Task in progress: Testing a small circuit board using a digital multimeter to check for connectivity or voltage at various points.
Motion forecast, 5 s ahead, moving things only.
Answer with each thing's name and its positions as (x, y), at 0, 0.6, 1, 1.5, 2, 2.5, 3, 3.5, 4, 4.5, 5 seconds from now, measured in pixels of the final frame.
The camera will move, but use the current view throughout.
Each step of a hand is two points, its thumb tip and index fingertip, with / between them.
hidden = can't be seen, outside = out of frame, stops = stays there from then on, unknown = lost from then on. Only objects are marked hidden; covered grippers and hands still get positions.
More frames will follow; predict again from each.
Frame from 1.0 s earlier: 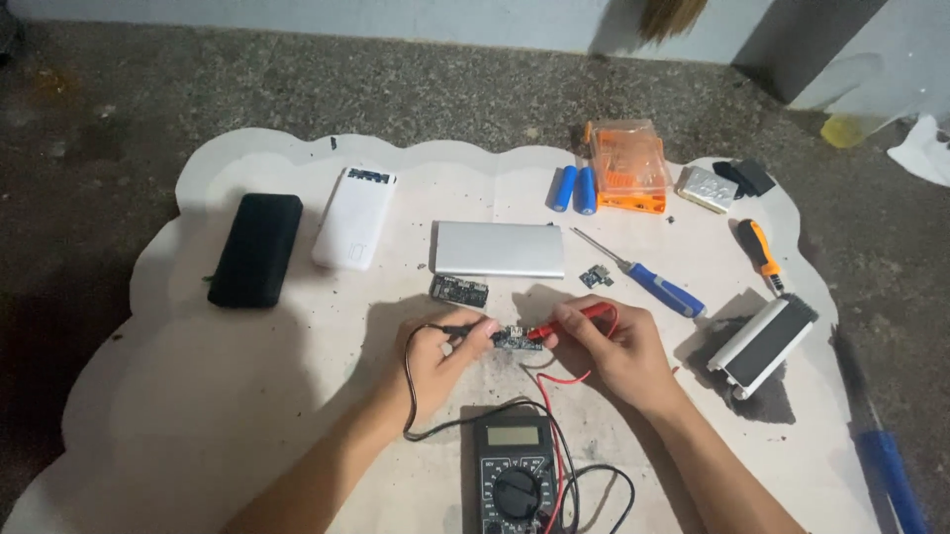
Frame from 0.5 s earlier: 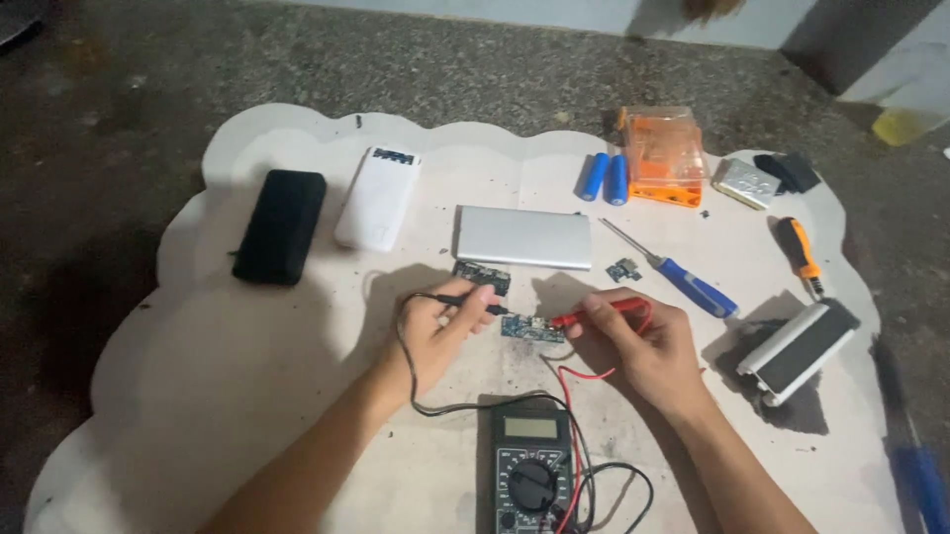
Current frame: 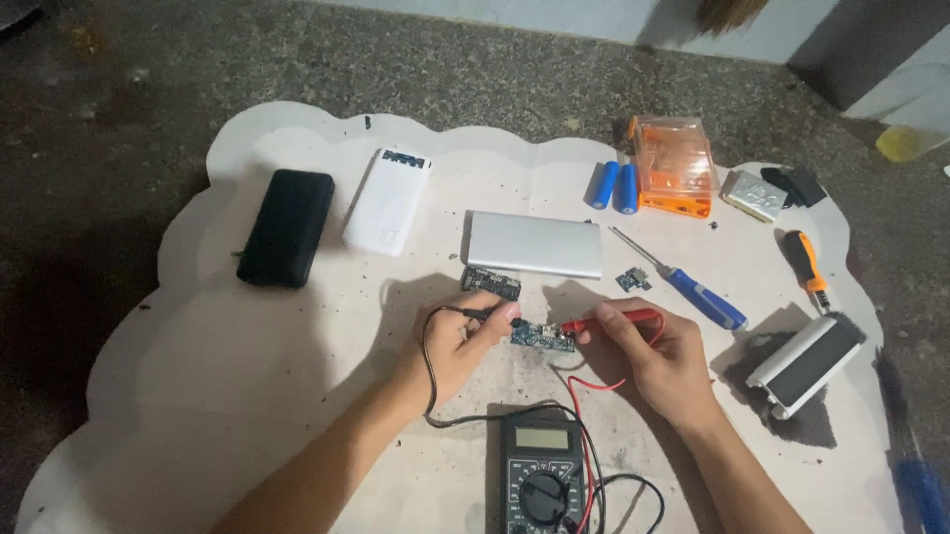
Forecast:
black multimeter probe: (481, 314) (480, 317) (479, 325) (480, 326) (480, 335) (502, 348) (490, 339) (495, 347) (489, 342) stops
red multimeter probe: (603, 320) (614, 317) (618, 319) (616, 316) (613, 322) (609, 333) (614, 350) (611, 356) (598, 356) stops
small blue-green circuit board: (543, 337) (542, 336) (542, 340) (546, 338) (550, 343) (551, 351) (543, 355) stops
left hand: (511, 308)/(513, 323) (513, 315)/(511, 324) (514, 317)/(509, 336) (514, 319)/(513, 338) (516, 322)/(518, 338) (528, 347)/(529, 344) (520, 332)/(520, 350) (528, 338)/(526, 352) (520, 343)/(524, 345) (510, 340)/(506, 349) (511, 340)/(511, 344)
right hand: (590, 307)/(578, 312) (599, 300)/(587, 310) (608, 301)/(595, 315) (607, 298)/(597, 315) (603, 302)/(591, 318) (614, 313)/(597, 339) (596, 339)/(588, 359) (600, 350)/(590, 364) (588, 349)/(577, 360) stops

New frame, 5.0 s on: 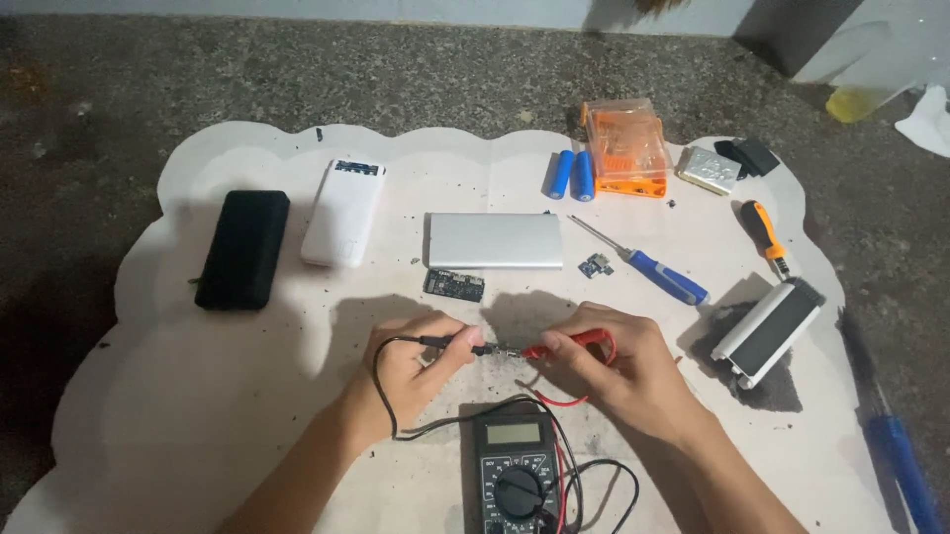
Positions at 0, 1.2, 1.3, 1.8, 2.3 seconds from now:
right hand: (548, 341)/(536, 348) (550, 341)/(543, 352) (551, 346)/(544, 360) stops

